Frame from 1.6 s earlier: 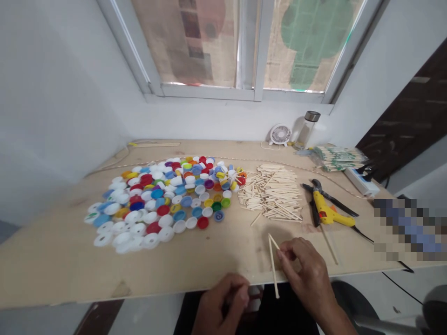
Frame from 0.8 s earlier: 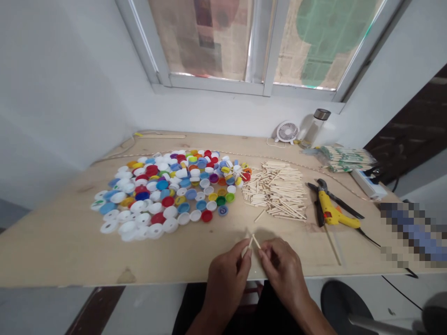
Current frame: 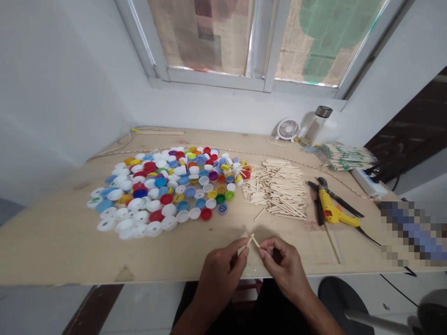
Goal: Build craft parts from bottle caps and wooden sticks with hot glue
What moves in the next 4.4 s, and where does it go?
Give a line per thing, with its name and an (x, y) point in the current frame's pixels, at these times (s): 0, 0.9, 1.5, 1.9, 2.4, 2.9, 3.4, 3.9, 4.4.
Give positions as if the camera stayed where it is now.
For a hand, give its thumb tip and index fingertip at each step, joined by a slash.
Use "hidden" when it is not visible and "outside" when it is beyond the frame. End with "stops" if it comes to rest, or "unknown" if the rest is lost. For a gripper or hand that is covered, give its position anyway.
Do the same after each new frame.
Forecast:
yellow hot glue gun: (332, 210) (332, 210) (332, 210) (332, 210) (328, 208) (345, 215) (286, 245) (278, 249) (276, 247)
left hand: (246, 250)/(252, 243) (241, 246)/(248, 243) (241, 246)/(247, 245) (239, 243)/(245, 240) (251, 252)/(248, 261) (247, 248)/(247, 257) (246, 243)/(246, 252) stops
right hand: (260, 252)/(259, 253) (263, 242)/(264, 249) (262, 249)/(258, 252) (344, 226)/(341, 216) (338, 219)/(330, 204) (338, 225)/(337, 220) (283, 254)/(287, 257) (275, 256)/(283, 262) (274, 255)/(281, 261)

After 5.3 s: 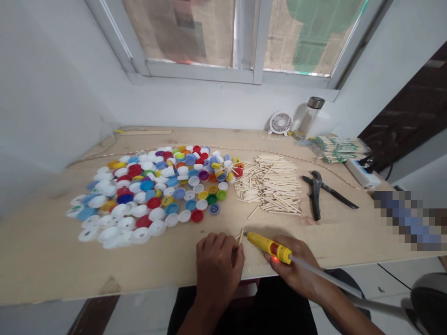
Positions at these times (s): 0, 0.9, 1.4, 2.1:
yellow hot glue gun: (270, 248) (273, 244) (275, 243) (285, 239)
left hand: (235, 245)/(237, 254) (231, 247)/(240, 241) (232, 249)/(244, 236) (223, 250)/(230, 240)
right hand: (268, 255)/(275, 260) (271, 253)/(275, 258) (271, 251)/(275, 257) (277, 246)/(274, 248)

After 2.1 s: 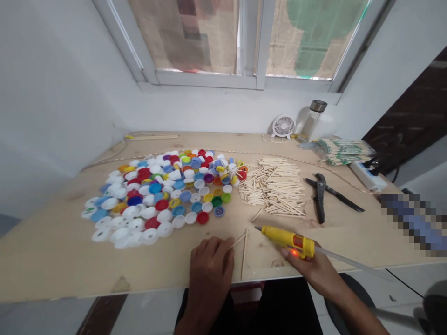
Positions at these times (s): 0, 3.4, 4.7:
V-shaped pair of joined wooden sticks: (245, 245) (247, 235) (249, 235)
yellow hot glue gun: (288, 241) hidden (346, 234)
red bottle cap: (203, 218) (200, 217) (201, 228)
left hand: (227, 252)/(234, 242) (200, 228)/(203, 224) (235, 244)/(251, 239)

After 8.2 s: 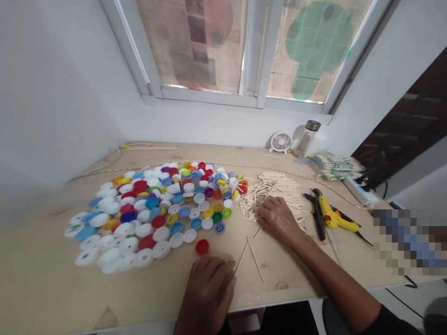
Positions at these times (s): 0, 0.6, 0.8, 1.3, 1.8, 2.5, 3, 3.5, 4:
single wooden stick: hidden hidden hidden hidden (253, 272) (242, 276) stops
left hand: (226, 278)/(236, 268) (226, 276)/(236, 268) (227, 277)/(235, 267) (228, 276)/(236, 268) (224, 278)/(233, 268) (228, 281)/(239, 277) stops
right hand: (259, 215)/(261, 220) (288, 205)/(288, 208) (290, 208)/(290, 212) (293, 218)/(294, 223) (266, 272)/(265, 280) (250, 275)/(254, 287) stops

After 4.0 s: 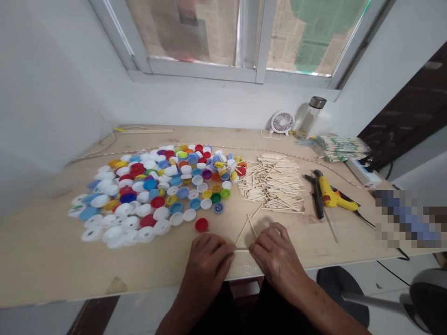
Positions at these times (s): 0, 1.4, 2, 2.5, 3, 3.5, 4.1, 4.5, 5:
single wooden stick: (242, 249) (253, 249) (250, 248) (249, 248) (249, 248) (258, 247) stops
yellow hot glue gun: (330, 195) (330, 195) (330, 195) (330, 195) (330, 195) (330, 195) (330, 195) (326, 194) (351, 194)
left hand: (229, 252)/(236, 253) (229, 251)/(234, 255) (228, 251)/(234, 255) (229, 250)/(234, 255) (229, 250)/(236, 253) (248, 249)/(257, 253) (247, 249)/(256, 251) (248, 249)/(256, 253) (250, 249)/(255, 255)
right hand: (250, 250)/(254, 259) (266, 252)/(260, 244) (268, 249)/(260, 247) (268, 247)/(260, 245) (268, 247)/(260, 246) (269, 246)/(260, 245) (338, 208)/(333, 198) (339, 205)/(331, 191) (345, 204)/(342, 198)

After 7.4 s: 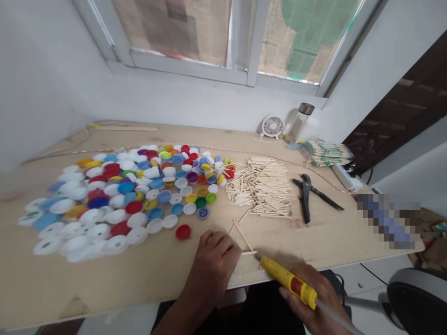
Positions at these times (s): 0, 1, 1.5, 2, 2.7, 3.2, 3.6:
single wooden stick: (246, 253) (246, 252) (246, 250) (242, 243) (237, 243) stops
yellow hot glue gun: (288, 282) (290, 285) (301, 283) (296, 285) (262, 290) (245, 287) (243, 287)
left hand: (237, 251)/(241, 260) (238, 250)/(242, 258) (238, 251)/(242, 258) (233, 246)/(239, 250) (229, 241)/(234, 246) stops
right hand: (283, 292)/(291, 293) (283, 296)/(291, 296) (293, 294)/(285, 282) (285, 295)/(282, 281) (256, 303)/(261, 295) (244, 297)/(255, 302) (244, 292)/(255, 300)

